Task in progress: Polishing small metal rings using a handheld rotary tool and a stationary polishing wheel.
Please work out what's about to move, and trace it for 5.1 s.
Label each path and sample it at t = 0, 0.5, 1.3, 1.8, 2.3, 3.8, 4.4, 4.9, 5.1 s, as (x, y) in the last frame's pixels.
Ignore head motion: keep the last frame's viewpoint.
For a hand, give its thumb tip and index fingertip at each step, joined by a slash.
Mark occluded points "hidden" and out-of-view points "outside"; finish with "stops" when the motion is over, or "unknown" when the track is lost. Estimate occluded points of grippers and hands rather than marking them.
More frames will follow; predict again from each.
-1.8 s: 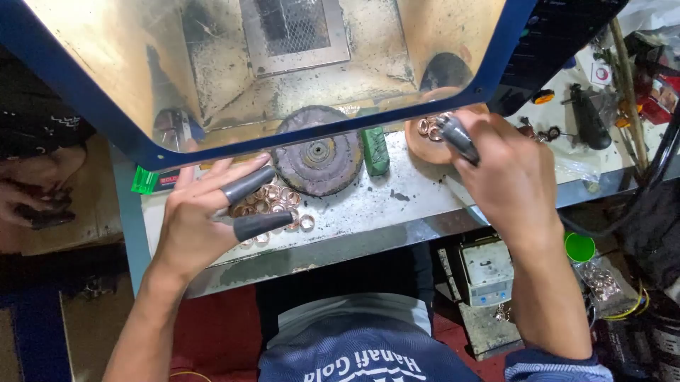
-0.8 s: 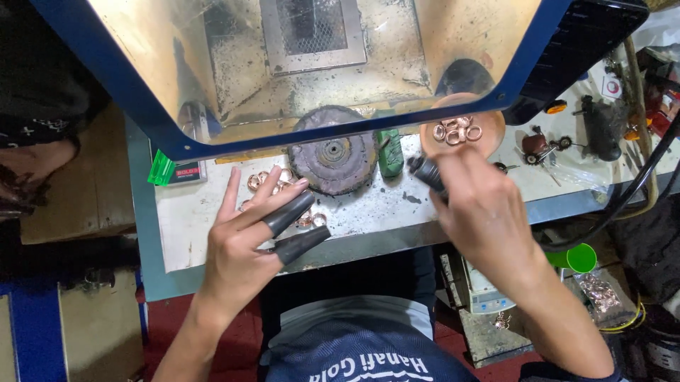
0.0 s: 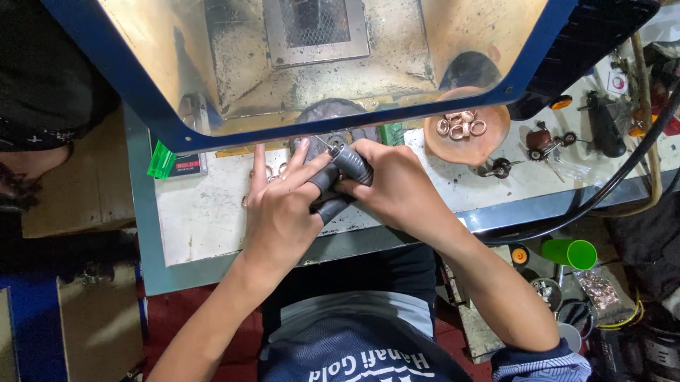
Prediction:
gray handheld rotary tool: (353, 164) (357, 162) (437, 180) (429, 175) (431, 174) (376, 198) stops
left hand: (305, 200)/(320, 208) (304, 200)/(322, 190) (301, 198)/(303, 211) (299, 190)/(311, 202) (297, 190)/(304, 210) (291, 180)/(311, 197) (302, 173)/(312, 199) (291, 179)/(306, 201) (292, 179)/(303, 205)
right hand: (342, 187)/(357, 179) (344, 183)/(358, 175) (428, 184)/(441, 166) (422, 175)/(430, 164) (424, 176)/(433, 160) (373, 208)/(382, 188) (370, 205)/(385, 191) (372, 209)/(385, 193) (372, 208)/(380, 187)

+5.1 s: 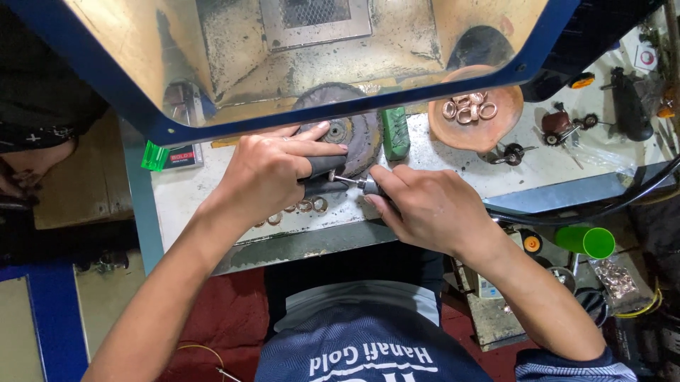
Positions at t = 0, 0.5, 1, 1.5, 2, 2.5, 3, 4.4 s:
left hand: (288, 168)/(299, 196) (288, 170)/(301, 194) (300, 169)/(324, 180) (286, 168)/(300, 194) (290, 167)/(312, 184) (285, 167)/(309, 186) (291, 161)/(307, 185) (289, 163)/(314, 182)

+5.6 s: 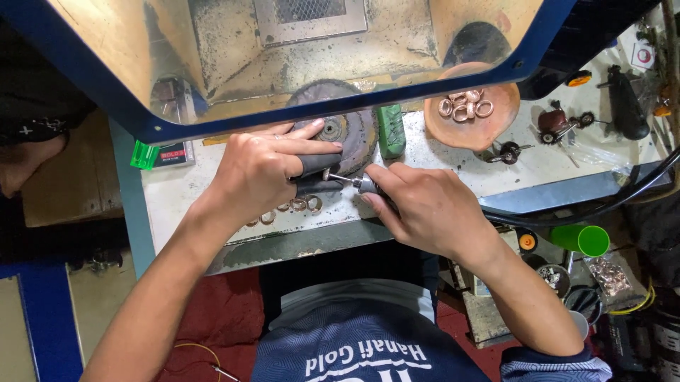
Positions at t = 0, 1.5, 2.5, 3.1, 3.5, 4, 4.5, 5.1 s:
left hand: (278, 163)/(290, 189) (283, 159)/(290, 188) (290, 155)/(301, 185) (296, 157)/(308, 182) (281, 162)/(298, 185) (279, 159)/(292, 189) (280, 162)/(296, 187) (289, 156)/(305, 184)

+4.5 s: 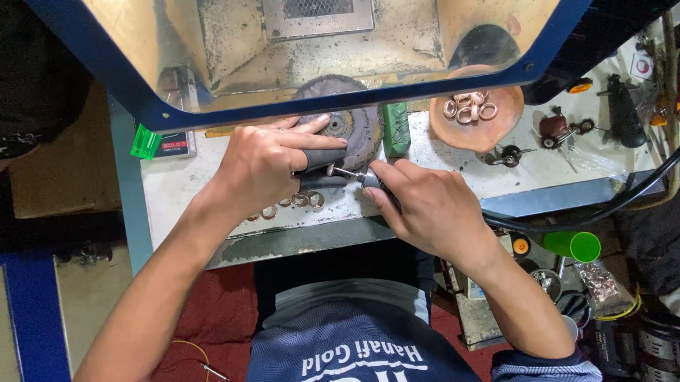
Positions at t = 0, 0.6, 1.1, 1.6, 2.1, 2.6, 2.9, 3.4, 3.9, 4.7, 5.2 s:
gray handheld rotary tool: (375, 181) (374, 186) (420, 184) (485, 150) (472, 112) (468, 104) (469, 102) (467, 108) (459, 104) (359, 180) (349, 150)
rose gold ring: (330, 170) (329, 171) (330, 171) (337, 183) (345, 195) (345, 195) (329, 189) (311, 184) (311, 184) hidden hidden
left hand: (284, 157)/(299, 182) (294, 151)/(309, 180) (281, 158)/(306, 183) (243, 187)/(248, 202) (222, 218)/(231, 186) (382, 269)/(364, 200) (320, 242)/(348, 181) (279, 274)/(313, 200) (283, 271)/(306, 205) (287, 248)/(303, 190) (295, 197)/(314, 179)
right hand: (370, 193)/(375, 168) (371, 196)/(376, 171) (412, 193)/(417, 165) (476, 156)/(488, 127) (468, 131)/(486, 99) (454, 116)/(484, 84) (452, 113)/(485, 87) (450, 116)/(484, 95) (471, 120)/(477, 74) (360, 187)/(351, 161) (339, 165)/(344, 137)

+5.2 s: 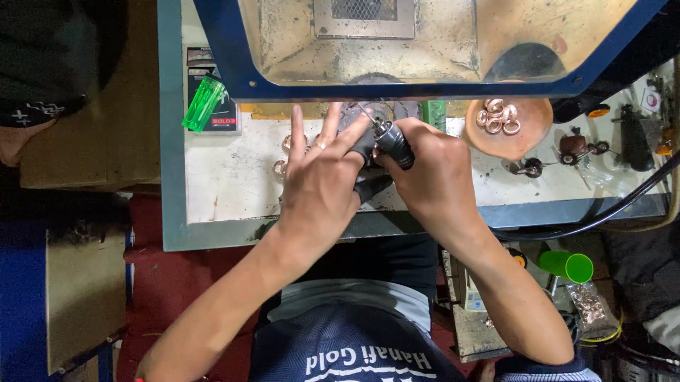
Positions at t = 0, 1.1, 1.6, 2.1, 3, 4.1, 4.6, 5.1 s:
gray handheld rotary tool: (394, 144) (481, 168) (474, 170) (469, 167) (413, 179) stops
left hand: (338, 183)/(358, 168) (330, 162)/(341, 192) (330, 164)/(332, 191) (334, 160)/(340, 194) (328, 154)/(328, 184) (335, 154)/(338, 182) (367, 161)/(369, 163) (376, 164)/(371, 163)
right hand: (382, 157)/(392, 131) (475, 172)/(490, 165) (465, 172)/(478, 160) (463, 169)/(475, 163) (404, 192)/(420, 175) (410, 188)/(419, 166) (417, 191)/(411, 167) (416, 188)/(413, 163)

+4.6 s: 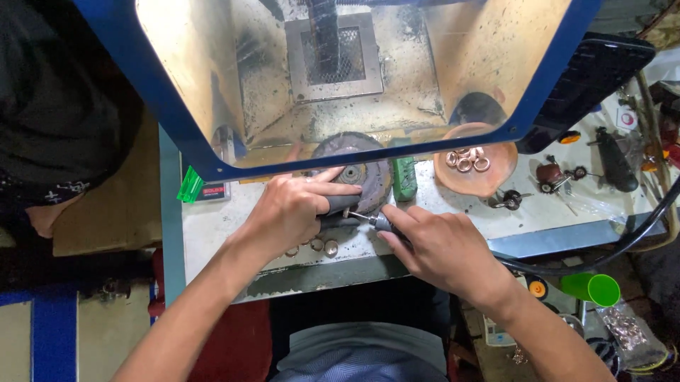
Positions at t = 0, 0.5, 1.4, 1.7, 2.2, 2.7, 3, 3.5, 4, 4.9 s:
left hand: (340, 213)/(343, 214) (348, 215)/(344, 214) (350, 218)/(347, 211) (302, 209)/(297, 231) (301, 209)/(306, 239) (303, 208)/(306, 238) (301, 209)/(307, 241) (303, 209)/(301, 236) (329, 201)/(339, 224) (304, 207)/(301, 237)

